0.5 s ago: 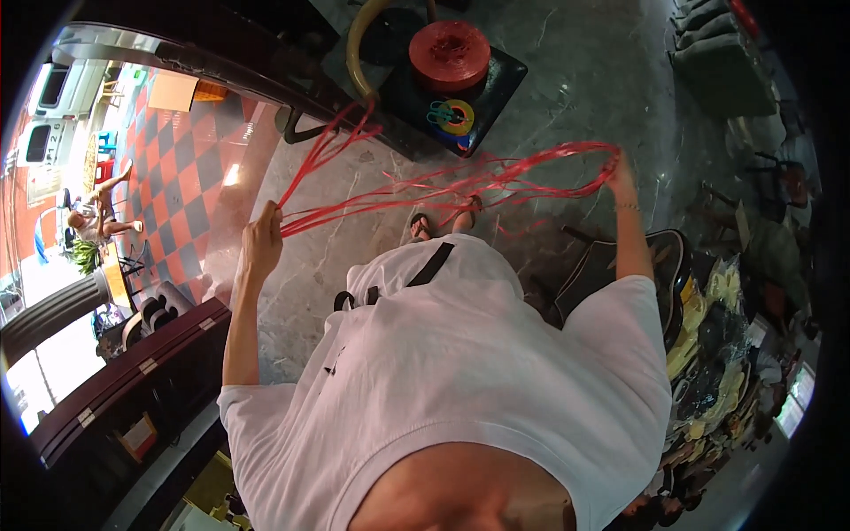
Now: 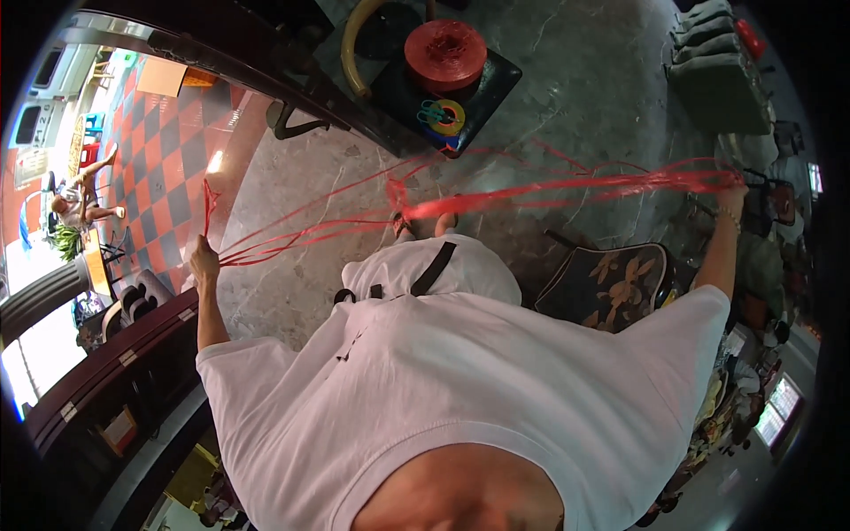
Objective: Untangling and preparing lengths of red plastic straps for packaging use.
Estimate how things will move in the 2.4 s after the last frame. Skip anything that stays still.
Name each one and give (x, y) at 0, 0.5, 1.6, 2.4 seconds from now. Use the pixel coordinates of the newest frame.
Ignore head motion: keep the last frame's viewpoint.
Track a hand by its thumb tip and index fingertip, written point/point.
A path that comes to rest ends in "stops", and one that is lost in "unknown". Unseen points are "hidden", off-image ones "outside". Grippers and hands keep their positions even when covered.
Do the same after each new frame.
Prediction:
bundle of red plastic straps: (445, 206) (450, 193) (324, 243) (309, 236)
left hand: (203, 239)/(203, 240) (209, 225)/(209, 227) (158, 254)/(176, 254) (144, 242)/(158, 243)
right hand: (732, 187)/(730, 177) (726, 179)/(722, 187) (386, 232)/(384, 200) (419, 217)/(419, 215)

